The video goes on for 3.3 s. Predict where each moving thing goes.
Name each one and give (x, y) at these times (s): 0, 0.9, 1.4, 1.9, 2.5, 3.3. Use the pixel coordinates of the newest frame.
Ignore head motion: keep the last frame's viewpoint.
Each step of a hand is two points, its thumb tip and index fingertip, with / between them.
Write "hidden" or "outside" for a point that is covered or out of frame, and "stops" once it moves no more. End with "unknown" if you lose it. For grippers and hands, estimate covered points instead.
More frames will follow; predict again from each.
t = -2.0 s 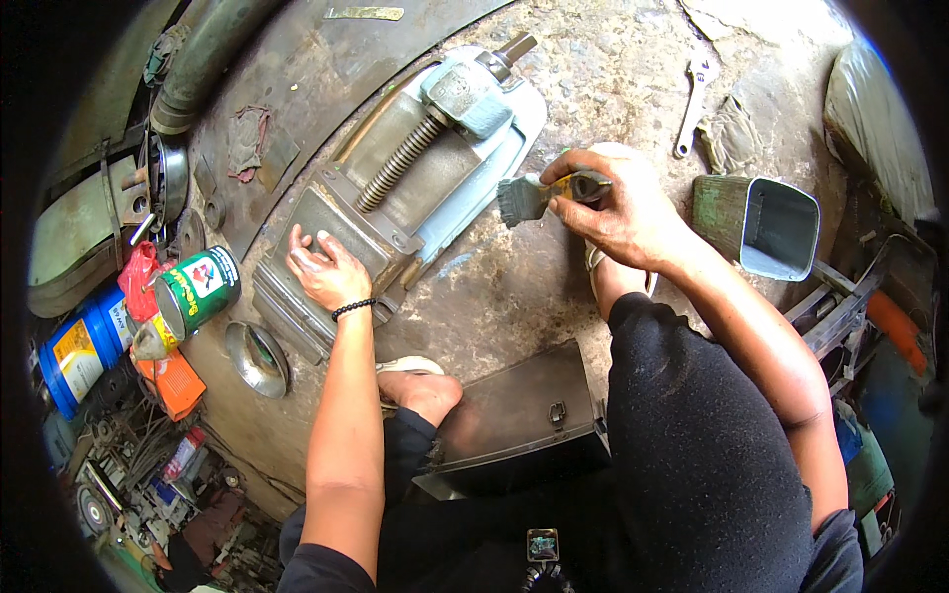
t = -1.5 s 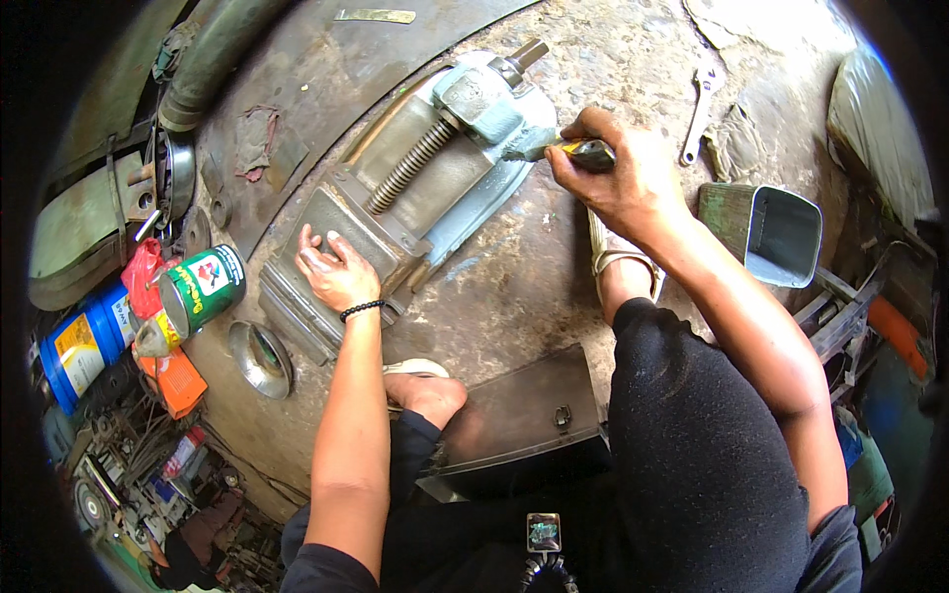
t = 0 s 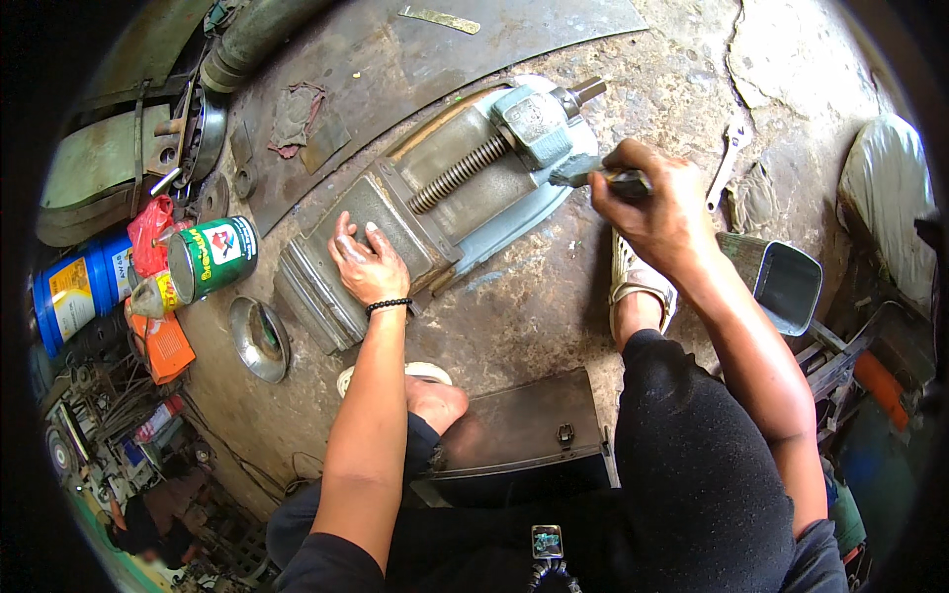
paintbrush with yellow and black handle: (596, 176) (580, 250) (596, 216) (594, 196) (607, 196) (612, 197)
right hand: (590, 176)/(607, 165) (586, 268)/(580, 242) (605, 227)/(600, 215) (596, 205)/(593, 192) (601, 209)/(607, 198) (611, 207)/(615, 196)

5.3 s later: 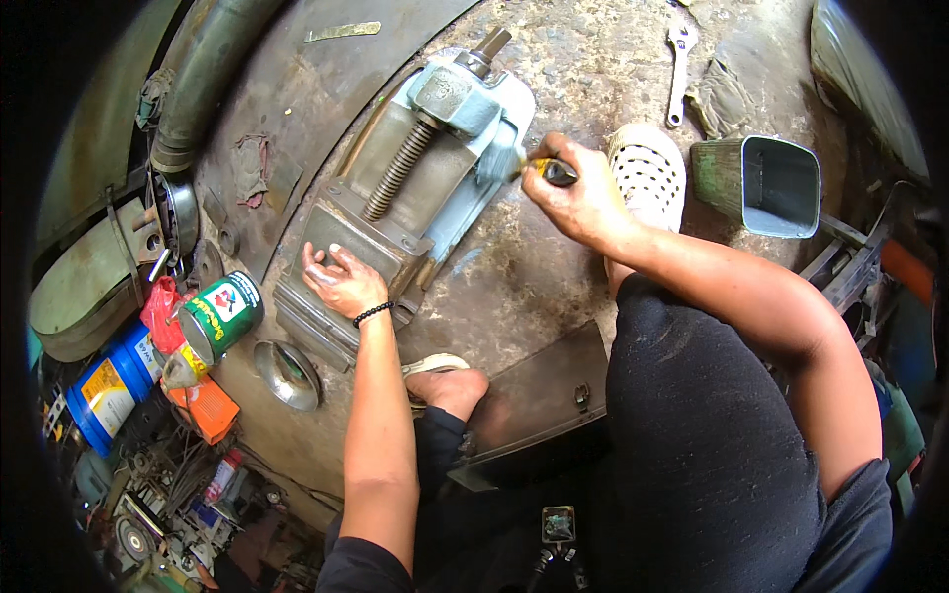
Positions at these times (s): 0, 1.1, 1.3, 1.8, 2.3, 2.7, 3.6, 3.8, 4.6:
paintbrush with yellow and black handle: (531, 166) (554, 49) (558, 70) (557, 45) (547, 55) (541, 55) (536, 54) (533, 51) (533, 59)
right hand: (525, 170)/(534, 160) (547, 38)/(553, 40) (551, 48)/(556, 52) (551, 37)/(555, 45) (544, 36)/(552, 48) (536, 38)/(548, 45) (527, 40)/(540, 46) (530, 38)/(533, 45) (522, 45)/(534, 47)

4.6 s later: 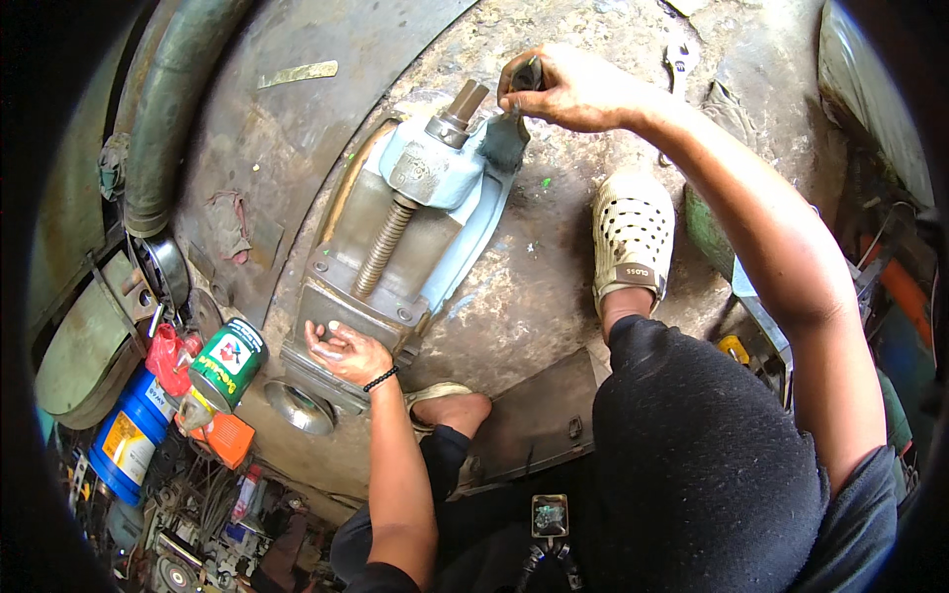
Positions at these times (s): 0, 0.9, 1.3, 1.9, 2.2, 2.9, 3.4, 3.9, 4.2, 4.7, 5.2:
paintbrush with yellow and black handle: (513, 114) (536, 95) (534, 94) (549, 96) (578, 94) (624, 148) (576, 219) (512, 238) (468, 305) (442, 363) (520, 247)
left hand: (332, 324)/(310, 323) (332, 322)/(311, 324) (332, 322)/(310, 323) (333, 323)/(310, 323) (333, 323)/(311, 323) (331, 312)/(303, 317) (334, 306)/(306, 308) (332, 304)/(307, 306) (330, 304)/(306, 307) (334, 305)/(308, 308) (339, 303)/(310, 306)
right hand: (501, 102)/(514, 96) (527, 87)/(534, 88) (527, 87)/(532, 83) (550, 89)/(552, 86) (570, 85)/(574, 86) (637, 135)/(627, 139) (582, 210)/(581, 211) (513, 251)/(513, 230) (466, 317)/(469, 299) (445, 370)/(446, 355) (516, 258)/(525, 240)

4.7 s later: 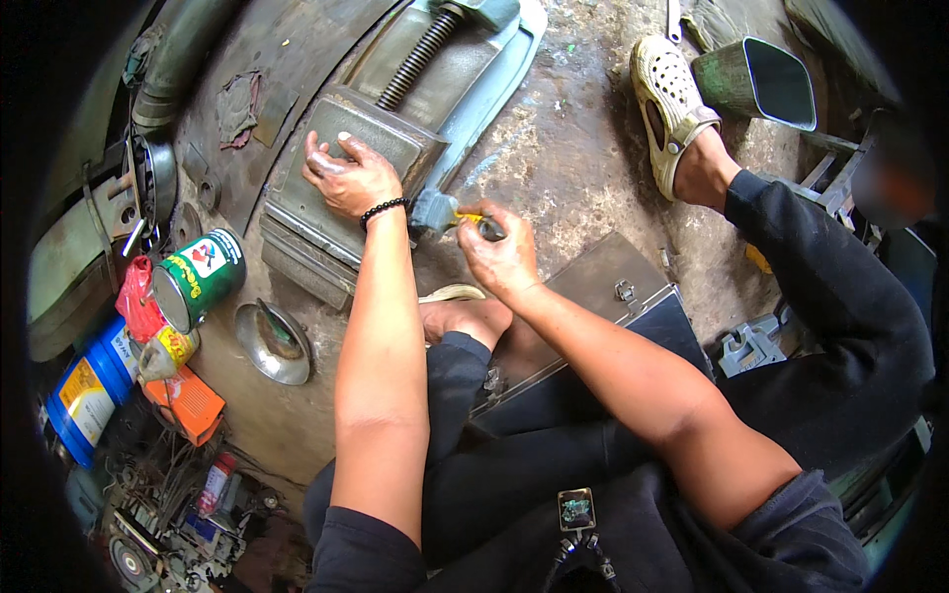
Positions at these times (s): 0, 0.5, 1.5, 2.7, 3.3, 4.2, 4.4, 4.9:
paintbrush with yellow and black handle: (460, 216) (559, 61) (487, 142) (483, 160) (467, 182) (444, 207) (441, 210) (538, 54)
right hand: (464, 222)/(465, 210) (558, 64)/(562, 63) (483, 143)/(493, 137) (482, 161)/(490, 161) (456, 188)/(469, 174) (434, 223)/(445, 214) (433, 213)/(444, 205) (523, 59)/(538, 51)

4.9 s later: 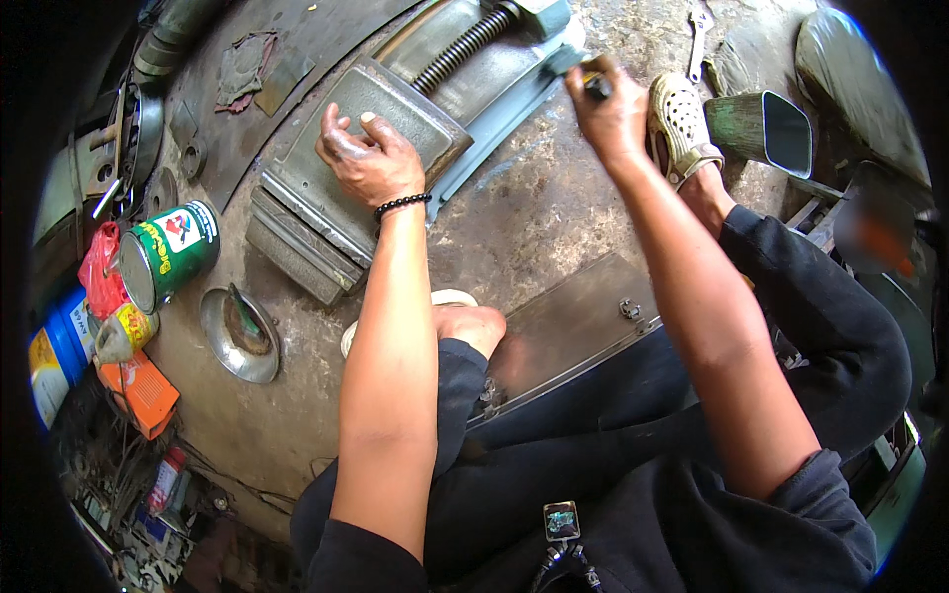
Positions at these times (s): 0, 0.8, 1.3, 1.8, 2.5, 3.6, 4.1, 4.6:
paintbrush with yellow and black handle: (581, 71) (525, 122) (540, 95) (570, 97) (520, 123) (567, 94) (576, 91) (521, 140)
left hand: (367, 115)/(333, 106) (357, 120)/(326, 110) (339, 125)/(312, 116) (329, 128)/(303, 124) (318, 135)/(293, 131) (339, 130)/(311, 127) stops
right hand: (566, 73)/(581, 69) (522, 123)/(534, 118) (551, 96)/(560, 91) (591, 101)/(586, 90) (548, 120)/(537, 107) (584, 90)/(588, 81) (593, 90)/(594, 81) (549, 126)/(551, 117)

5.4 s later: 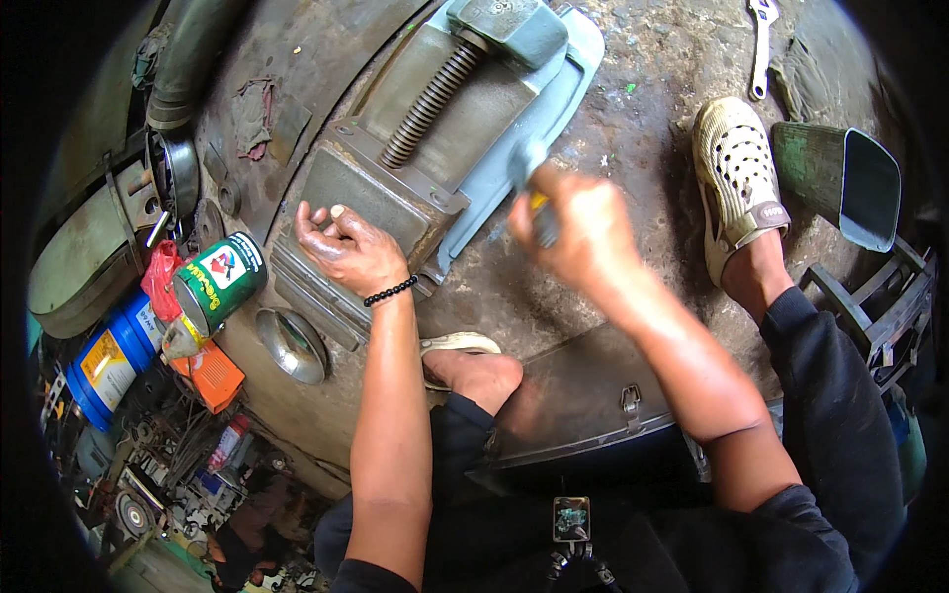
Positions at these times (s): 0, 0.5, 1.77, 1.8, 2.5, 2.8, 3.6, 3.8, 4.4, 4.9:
paintbrush with yellow and black handle: (534, 190) (522, 221) (871, 186) stops
dirty grey-beige rag: (808, 86) (808, 86) (808, 86) (808, 86) (788, 85) (796, 98) (654, 226) (633, 225) (643, 244) (622, 246)
left hand: (337, 211)/(306, 205) (341, 206)/(308, 205) (337, 218)/(308, 210) (337, 217)/(309, 209) (331, 221)/(308, 209) (336, 216)/(309, 212) (612, 174)/(587, 154) (587, 179)/(597, 166) (604, 188)/(606, 170) (601, 204)/(578, 186)
right hand: (522, 202)/(541, 195) (506, 229)/(525, 221) (898, 175)/(899, 172) (901, 165)/(902, 162) (802, 75)/(812, 71) (810, 79)/(815, 75) (657, 187)/(623, 153) (630, 183)/(605, 155) (609, 166)/(622, 163) (595, 181)/(584, 180)

